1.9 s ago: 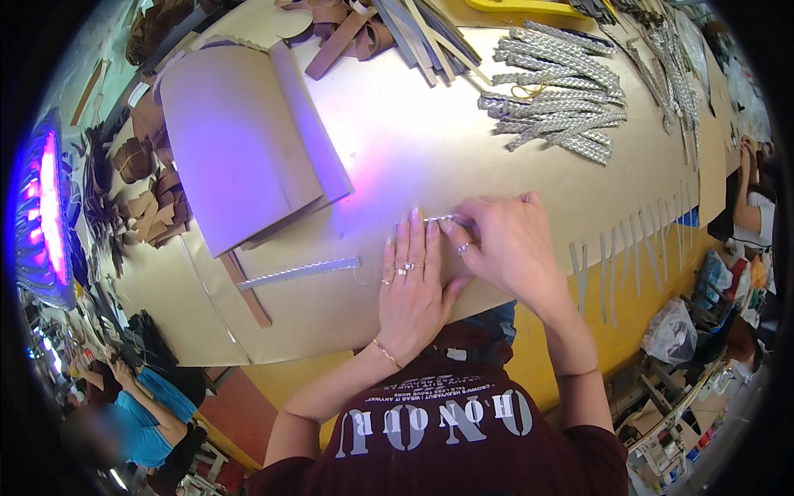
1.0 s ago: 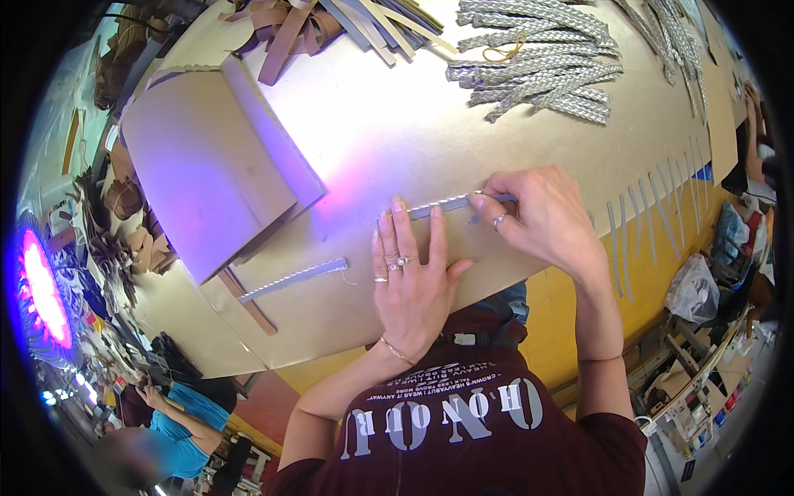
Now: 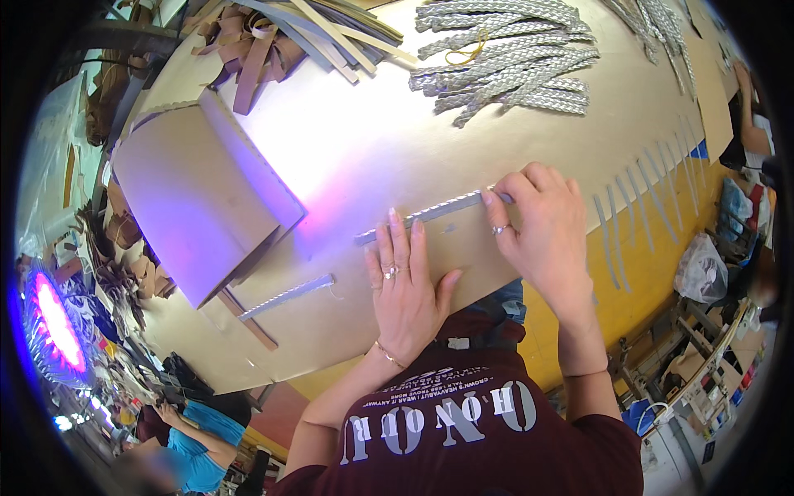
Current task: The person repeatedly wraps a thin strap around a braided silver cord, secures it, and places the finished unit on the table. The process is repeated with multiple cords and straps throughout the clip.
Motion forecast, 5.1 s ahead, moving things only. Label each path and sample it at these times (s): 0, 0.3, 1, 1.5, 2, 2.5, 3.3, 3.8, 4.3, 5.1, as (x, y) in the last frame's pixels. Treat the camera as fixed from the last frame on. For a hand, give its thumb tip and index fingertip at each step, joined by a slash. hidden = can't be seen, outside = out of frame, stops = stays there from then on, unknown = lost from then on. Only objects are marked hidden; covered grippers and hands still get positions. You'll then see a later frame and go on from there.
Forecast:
braided silver cord: (438, 207) (435, 215) (435, 208) (436, 208) (436, 207) (435, 208) (435, 210) (433, 211) (434, 209) (411, 213)
thin gray strap: (439, 212) (406, 227) (435, 213) (437, 213) (436, 212) (436, 212) (435, 215) (433, 215) (434, 213) (412, 220)
left hand: (451, 269)/(411, 222) (455, 266)/(420, 229) (460, 266)/(406, 217) (466, 260)/(420, 212) (467, 258)/(434, 211) (480, 258)/(449, 205) (496, 257)/(460, 199) (491, 259)/(460, 201) (501, 246)/(461, 190) (427, 238)/(368, 196)
right hand: (490, 193)/(502, 194) (435, 260)/(443, 253) (494, 193)/(507, 196) (492, 197)/(505, 198) (491, 197)/(504, 199) (487, 196)/(500, 195) (506, 186)/(516, 193) (502, 190)/(518, 197) (522, 176)/(544, 162) (526, 161)/(535, 146)

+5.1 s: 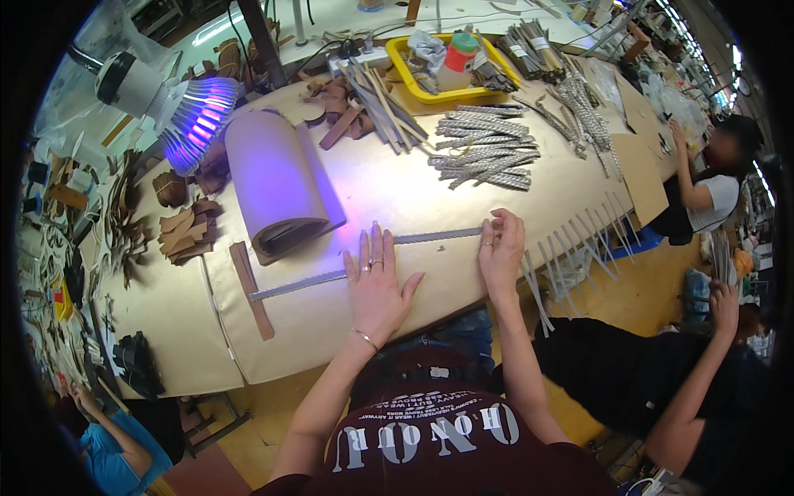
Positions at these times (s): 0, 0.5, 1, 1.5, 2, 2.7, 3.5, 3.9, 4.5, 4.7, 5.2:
braided silver cord: (417, 236) (434, 237) (336, 264) (314, 272) stops
thin gray strap: (417, 239) (433, 240) (337, 266) (314, 273) stops
braided silver cord: hidden hidden hidden hidden hidden (424, 228) (450, 234) (441, 239) stops
thin gray strap: hidden hidden hidden hidden hidden hidden (553, 269) (553, 269) (532, 285) (531, 286) (524, 280)
left hand: (418, 272)/(384, 233) (428, 250)/(420, 233) (307, 285)/(304, 275) (385, 294)/(378, 262) (408, 301)/(401, 271) (419, 267)/(419, 231) (439, 276)/(432, 237) (438, 284)/(440, 248) (451, 285)/(433, 240) stops
right hand: (490, 224)/(497, 214) (496, 224)/(500, 218) (475, 227)/(480, 220) (462, 191)/(470, 173) (473, 183)/(477, 167) (433, 232)/(429, 188) (484, 248)/(473, 231) (474, 248)/(469, 234) (533, 271)/(538, 290) (531, 272)/(537, 288) (519, 281)/(533, 291)

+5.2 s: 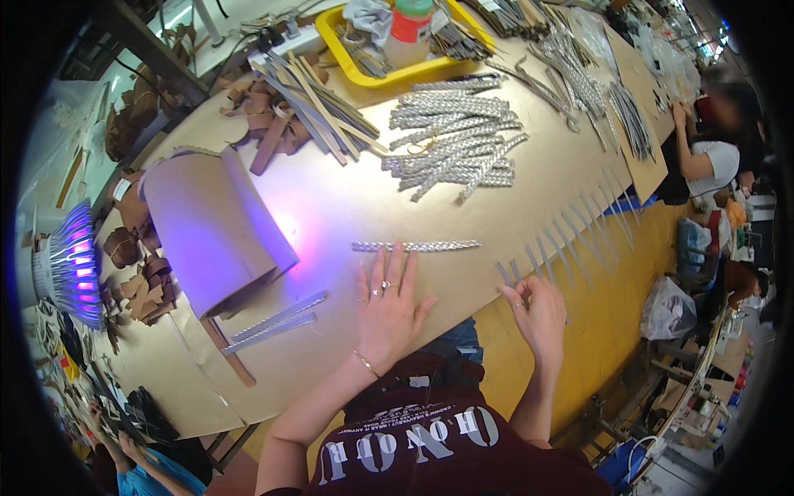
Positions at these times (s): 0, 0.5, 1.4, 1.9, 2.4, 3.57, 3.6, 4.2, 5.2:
braided silver cord: (416, 247) (413, 255) (391, 254) (377, 255) (377, 256) (394, 260) (394, 259) (421, 254) (399, 259)
thin gray strap: (511, 290) (440, 317) (405, 262) (398, 259) (400, 260) (418, 263) (418, 263) (417, 257) (397, 263)
left hand: (432, 301)/(410, 253) (429, 332)/(422, 304) (373, 283)/(360, 255) (375, 288)/(365, 260) (381, 293)/(364, 262) (373, 293)/(360, 263) (374, 294)/(360, 264) (409, 302)/(379, 255) (401, 304)/(383, 260)
right hand: (506, 288)/(522, 295) (446, 341)/(468, 330) (390, 265)/(399, 266) (385, 256)/(393, 257) (384, 259)/(392, 259) (402, 262)/(414, 264) (402, 262)/(414, 264) (427, 257)/(442, 261) (408, 261)/(419, 267)

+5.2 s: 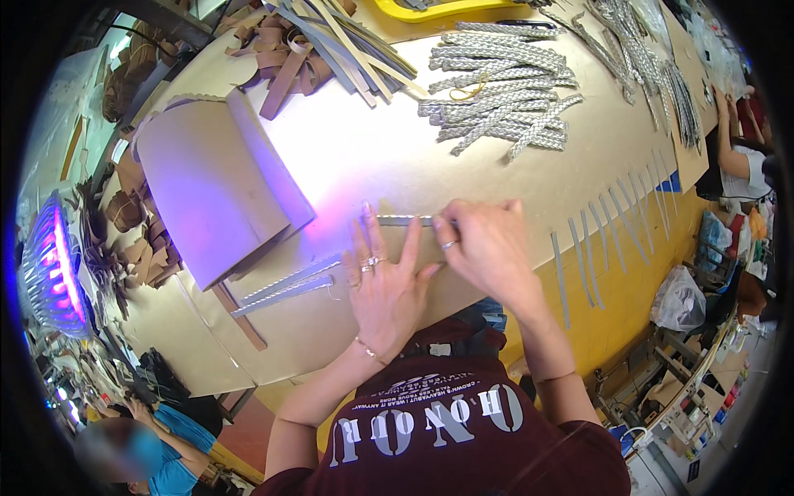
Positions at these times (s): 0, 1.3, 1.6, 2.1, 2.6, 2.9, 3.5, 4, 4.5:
braided silver cord: (431, 218) (404, 228) (403, 227) (401, 232) (400, 234) (395, 232) stops
thin gray strap: (429, 223) (399, 232) (398, 233) (397, 234) (398, 234) (394, 235) stops
left hand: (428, 266)/(413, 217) (431, 279)/(407, 226) (430, 278)/(406, 226) (431, 280)/(406, 228) (438, 279)/(414, 226) (456, 283)/(431, 226) (459, 283)/(434, 226) (460, 276)/(445, 225) (460, 277)/(447, 228)
right hand: (440, 221)/(451, 227) (431, 229)/(447, 232) (438, 245)/(455, 244) (454, 227)/(464, 227) (450, 226)/(461, 228) (456, 226)/(469, 226) (464, 223)/(475, 226) (464, 226)/(475, 227) (484, 251)/(467, 223)

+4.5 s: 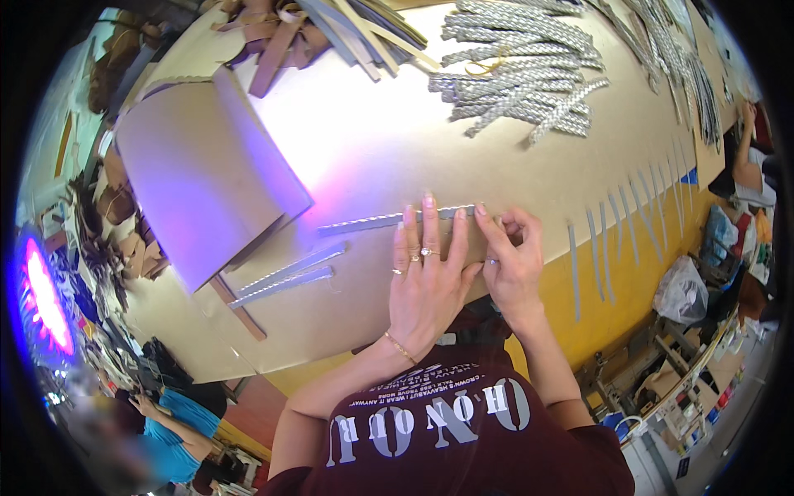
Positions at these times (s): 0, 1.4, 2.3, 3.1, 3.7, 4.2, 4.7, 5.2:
braided silver cord: (398, 216) (271, 263) stops
braided silver cord: hidden (534, 122) (514, 113) (459, 177) (457, 209) (473, 219) stops
thin gray strap: (576, 273) (576, 273) (576, 273) (576, 273) (576, 273) (576, 266) (577, 272) (521, 308)
left hand: (469, 265)/(458, 213) (436, 281)/(438, 257) (436, 280)/(439, 259) (466, 252)/(436, 191) (435, 269)/(425, 213) (445, 285)/(453, 253) (439, 273)/(443, 236) (456, 315)/(459, 281)
right hand: (495, 238)/(479, 210) (520, 141)/(527, 105) (509, 108)/(514, 100) (448, 219)/(450, 168) (574, 225)/(579, 220) (575, 239)/(576, 251) (589, 230)/(593, 245) (514, 314)/(529, 312)

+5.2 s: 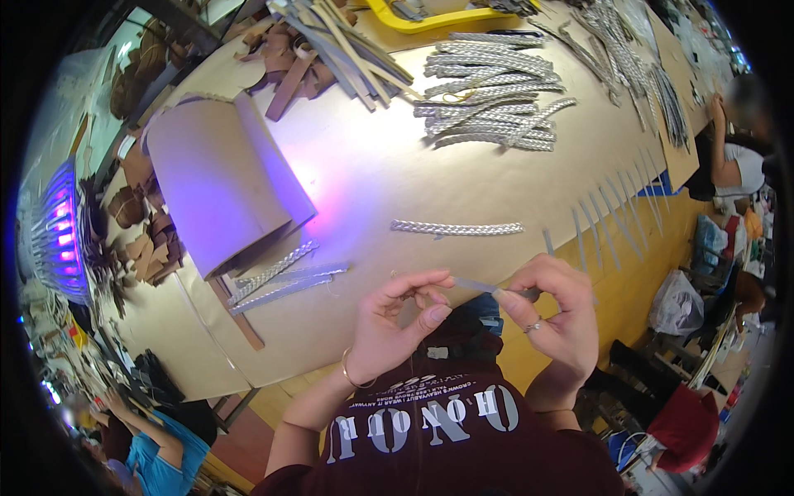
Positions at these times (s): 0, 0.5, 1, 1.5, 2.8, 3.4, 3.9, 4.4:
braided silver cord: (457, 229) (457, 229) (437, 229) (435, 229) (442, 229) (441, 229) (468, 232) (462, 232)
thin gray strap: (502, 293) (481, 292) (456, 239) (453, 237) (460, 237) stops
left hand: (445, 309)/(446, 279) (430, 282)/(425, 284) (395, 255)/(390, 226) (403, 259)/(396, 225) (391, 269)/(394, 231) (435, 278)/(420, 228) (441, 279)/(422, 230) (446, 277)/(445, 233)
right hand: (497, 300)/(512, 300) (462, 281)/(483, 257) (423, 228)/(434, 229) (417, 224)/(430, 229) (440, 233)/(453, 238) (439, 232)/(452, 237) (470, 236)/(482, 240) (466, 235)/(477, 241)

